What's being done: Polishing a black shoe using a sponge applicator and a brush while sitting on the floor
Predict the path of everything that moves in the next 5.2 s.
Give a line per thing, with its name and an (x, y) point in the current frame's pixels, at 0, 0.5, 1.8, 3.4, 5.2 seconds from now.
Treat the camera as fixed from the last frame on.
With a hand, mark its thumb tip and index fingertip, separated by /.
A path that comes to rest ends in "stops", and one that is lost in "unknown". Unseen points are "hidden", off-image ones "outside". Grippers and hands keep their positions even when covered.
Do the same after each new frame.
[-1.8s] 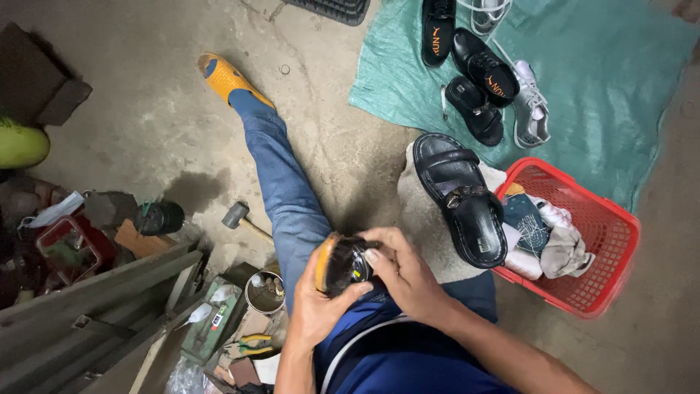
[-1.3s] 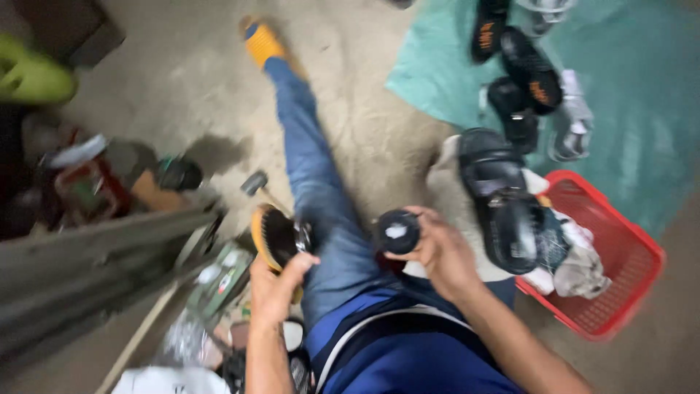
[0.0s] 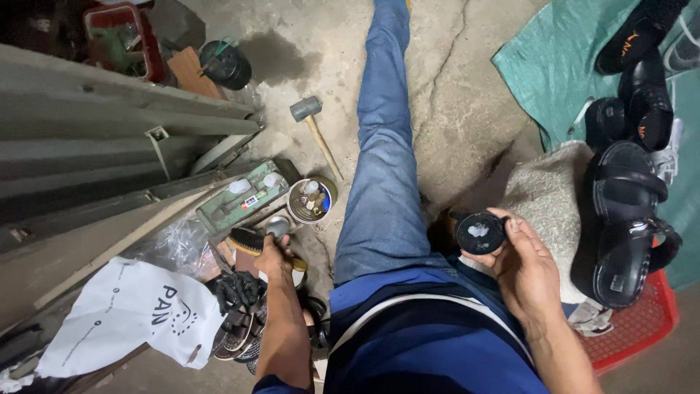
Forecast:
yellow shoe brush: (252, 243) (243, 244) (460, 232) (307, 214) hidden
round black polish tin: (480, 233) (464, 228) (432, 223) (280, 222) (280, 222)
black leather sandal: (621, 223) (621, 223) (621, 223) (621, 223) (624, 169)
left hand: (275, 233)/(273, 243) (258, 230)/(253, 242) (461, 253)/(454, 186) (290, 221)/(314, 226) unknown
right hand: (512, 225)/(492, 211) (509, 221)/(492, 206) (473, 218)/(465, 202) (481, 241)/(465, 225) (649, 103)/(630, 112)

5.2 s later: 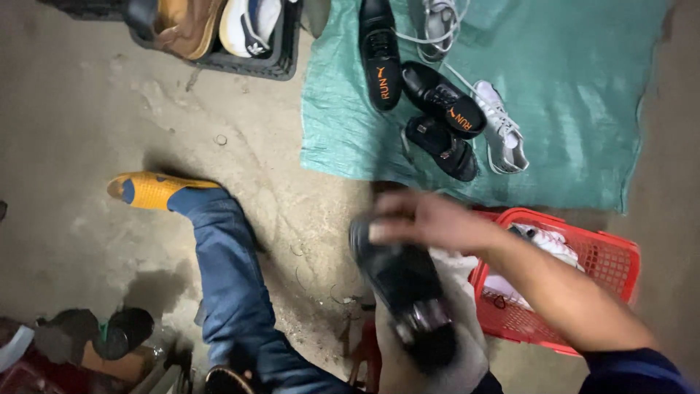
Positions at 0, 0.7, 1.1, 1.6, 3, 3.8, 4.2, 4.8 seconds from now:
yellow shoe brush: hidden (235, 387) (232, 375) (263, 359) (340, 372) (371, 382) (382, 384) outside
black leather sandal: (405, 293) (356, 152) stops
black leather sandal: (442, 148) (431, 140) (431, 146) (446, 279) (438, 358) (445, 345) (443, 333) (440, 359)
right hand: (374, 230)/(377, 229) (417, 149)/(435, 123) (446, 160)/(450, 149) (483, 332)/(480, 302) outside/(487, 386) outside/(499, 367) (496, 388)/(497, 350) outside/(484, 385)

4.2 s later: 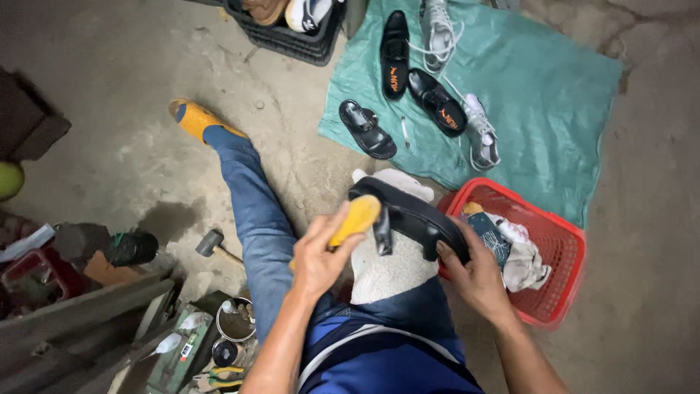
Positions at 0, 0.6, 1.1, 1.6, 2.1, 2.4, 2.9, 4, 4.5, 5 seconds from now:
yellow shoe brush: (357, 219) (341, 218) (332, 216) (357, 214) (347, 203) (349, 205) (345, 213) (350, 256) (364, 235) (365, 204)
black leather sandal: (409, 219) (403, 232) (398, 235) (418, 233) (415, 230) (418, 226) (415, 227) (411, 226) (405, 219) (401, 221)
left hand: (360, 246)/(348, 212) (352, 246)/(338, 212) (344, 238)/(330, 208) (354, 229)/(340, 200) (353, 224)/(341, 196) (353, 222)/(339, 193) (350, 232)/(340, 203) (349, 278)/(344, 242) (362, 257)/(356, 221) (364, 225)/(360, 193)
right hand: (441, 245)/(445, 218) (426, 264)/(430, 232) (429, 268)/(429, 235) (452, 245)/(450, 223) (448, 238)/(447, 218) (457, 230)/(457, 211) (393, 237)/(391, 215) (398, 265)/(388, 258) (410, 238)/(403, 233) (399, 245)/(396, 238)

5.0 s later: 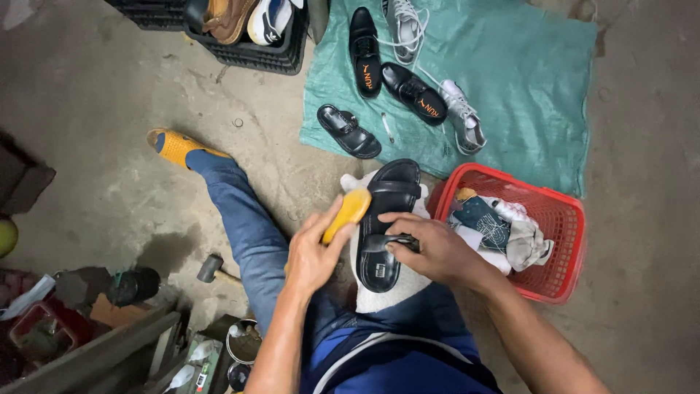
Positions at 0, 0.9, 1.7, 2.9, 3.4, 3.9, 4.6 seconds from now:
yellow shoe brush: (350, 212) (326, 259) (341, 252) (339, 236) (341, 232) (359, 238) (337, 221)
black leather sandal: (388, 224) (378, 223) (377, 222) (370, 205) (392, 229) (397, 223) (406, 218)
left hand: (352, 234)/(343, 202) (332, 276)/(318, 242) (345, 271)/(332, 241) (347, 262)/(323, 223) (350, 253)/(330, 221) (359, 258)/(339, 223) (342, 240)/(322, 213)
right hand: (390, 249)/(385, 243) (381, 240)/(372, 239) (382, 248)/(374, 240) (391, 227)/(386, 202) (427, 257)/(419, 228) (435, 256)/(435, 224) (446, 245)/(447, 214)

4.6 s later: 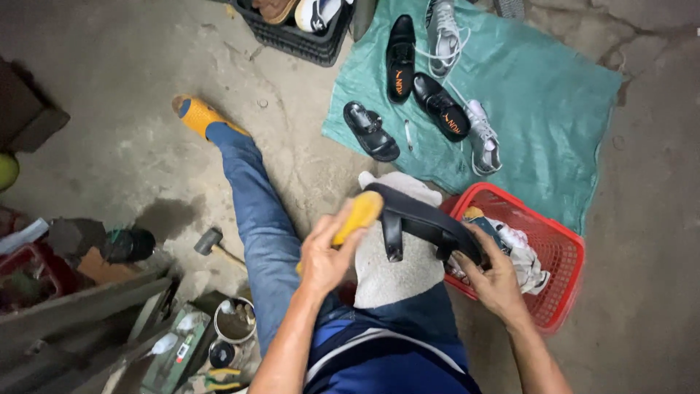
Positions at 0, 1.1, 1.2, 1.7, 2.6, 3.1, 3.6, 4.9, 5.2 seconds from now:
yellow shoe brush: (360, 214) (358, 200) (363, 210) (381, 214) (388, 226) (369, 195) (353, 209) (371, 210) (379, 212)
black leather sandal: (423, 224) (434, 222) (438, 221) (435, 218) (439, 227) (437, 222) (426, 231) (422, 226) (423, 225)
left hand: (361, 234)/(346, 204) (362, 214)/(350, 192) (369, 223)/(355, 196) (384, 231)/(368, 199) (389, 244)/(374, 212) (369, 210)/(364, 186) (362, 227)/(345, 198) (379, 238)/(369, 211) (387, 238)/(376, 206)
right hand: (458, 257)/(464, 227) (477, 239)/(480, 212) (476, 238)/(479, 212) (469, 242)/(468, 220) (476, 249)/(473, 227) (482, 228)/(476, 199) (462, 258)/(458, 232) (453, 258)/(448, 255) (454, 257)/(447, 249)

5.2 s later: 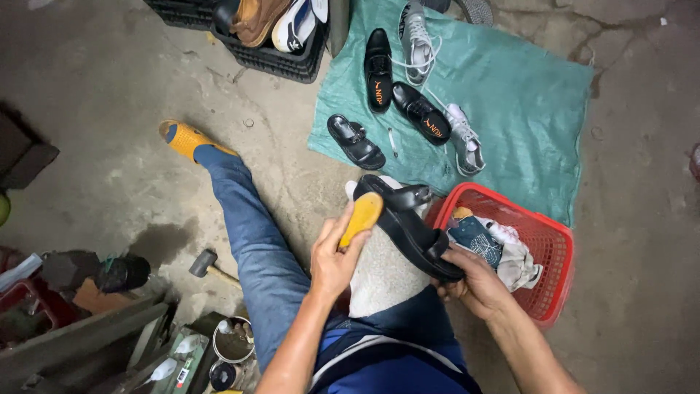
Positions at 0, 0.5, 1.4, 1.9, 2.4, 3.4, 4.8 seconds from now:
yellow shoe brush: (363, 217) (399, 260) (336, 218) (340, 229) (338, 217) (375, 242) (355, 235)
black leather sandal: (409, 227) (407, 222) (400, 234) (409, 235) (407, 247) (401, 235) (388, 240)
left hand: (373, 242)/(359, 211) (395, 274)/(386, 237) (347, 240)/(327, 212) (344, 246)/(330, 216) (331, 225)/(332, 212) (368, 256)/(355, 221) (357, 252)/(344, 222)
right hand: (441, 255)/(434, 247) (443, 256)/(440, 257) (436, 262)/(430, 258) (445, 259)/(431, 237) (444, 263)/(441, 231) (427, 266)/(441, 227) (375, 246)/(387, 202)

